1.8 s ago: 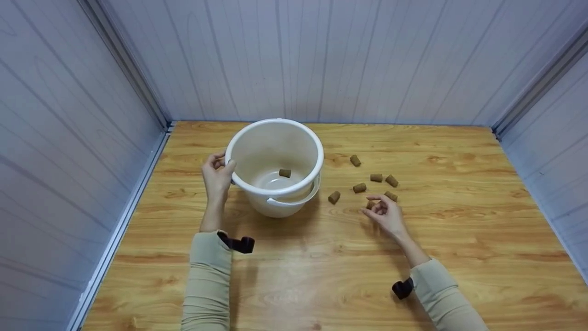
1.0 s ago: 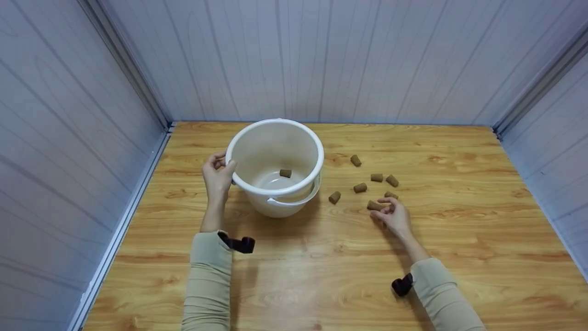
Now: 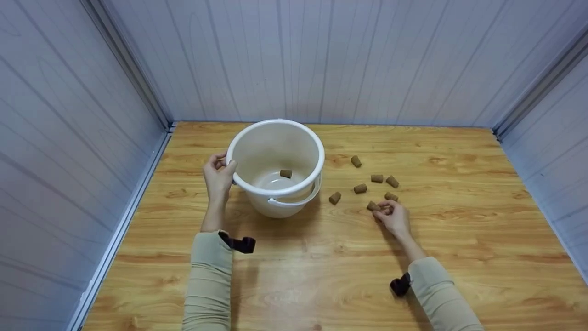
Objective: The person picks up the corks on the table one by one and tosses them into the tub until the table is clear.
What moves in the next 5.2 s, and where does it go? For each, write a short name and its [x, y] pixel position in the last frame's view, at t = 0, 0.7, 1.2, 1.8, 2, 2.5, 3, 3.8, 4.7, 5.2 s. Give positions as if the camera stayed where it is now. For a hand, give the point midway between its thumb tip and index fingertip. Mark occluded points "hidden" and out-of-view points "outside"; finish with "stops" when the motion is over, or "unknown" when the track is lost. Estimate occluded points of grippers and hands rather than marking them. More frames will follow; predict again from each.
brown cork: [373, 207] [372, 206] [367, 200] [358, 192] [356, 190] [349, 184] [336, 171] [318, 158] [297, 146] hidden
right hand: [374, 208] [372, 207] [367, 202] [358, 195] [355, 193] [347, 185] [335, 171] [318, 160] [298, 148] [296, 145]

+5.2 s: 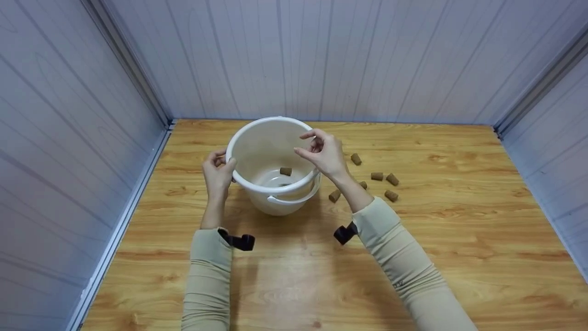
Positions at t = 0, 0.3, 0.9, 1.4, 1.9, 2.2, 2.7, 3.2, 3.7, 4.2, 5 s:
right hand: [296, 143] [298, 144] [310, 146] [327, 152] [335, 164] [336, 172] [335, 185] [334, 191] stops

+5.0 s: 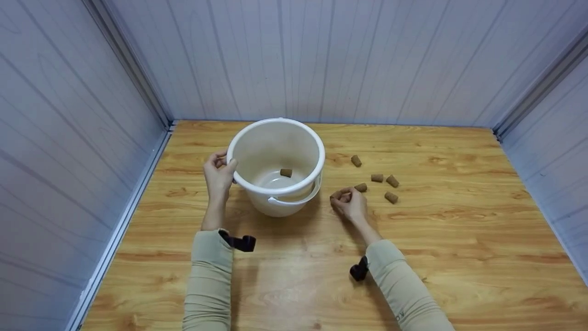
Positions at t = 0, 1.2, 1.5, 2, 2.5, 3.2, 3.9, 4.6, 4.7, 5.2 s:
brown cork: [336, 196] [343, 185] [342, 183] [340, 180] [333, 175] [320, 155] [302, 146] hidden hidden hidden
right hand: [334, 195] [341, 185] [340, 183] [336, 181] [332, 175] [317, 156] [300, 147] [293, 142] [293, 143] [298, 144]

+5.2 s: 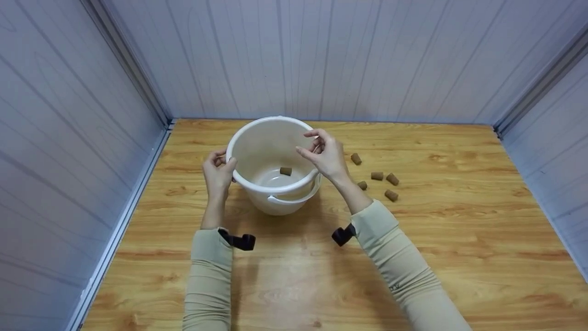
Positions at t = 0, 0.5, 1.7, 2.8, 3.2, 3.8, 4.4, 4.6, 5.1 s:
right hand: [298, 141] [312, 145] [344, 172] [359, 184] stops

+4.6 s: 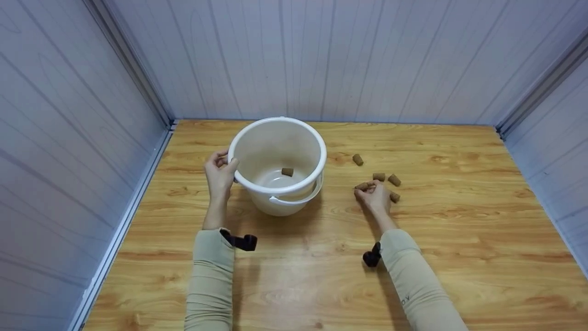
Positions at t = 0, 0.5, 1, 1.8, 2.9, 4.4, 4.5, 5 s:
brown cork: [362, 187] [362, 188] [359, 187] [352, 183] [329, 163] [294, 145] [294, 145] hidden
right hand: [359, 187] [358, 187] [355, 188] [348, 183] [325, 164] [292, 147] stops

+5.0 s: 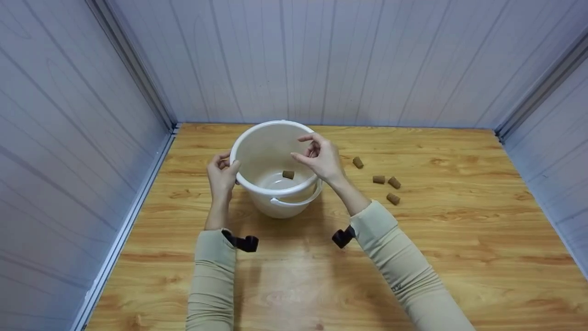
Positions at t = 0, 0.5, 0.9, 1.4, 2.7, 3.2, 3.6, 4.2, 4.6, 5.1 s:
right hand: [293, 147] [303, 147] [315, 150] [326, 162] [359, 186] [375, 186] [386, 188] [392, 193] [394, 196] [394, 198]

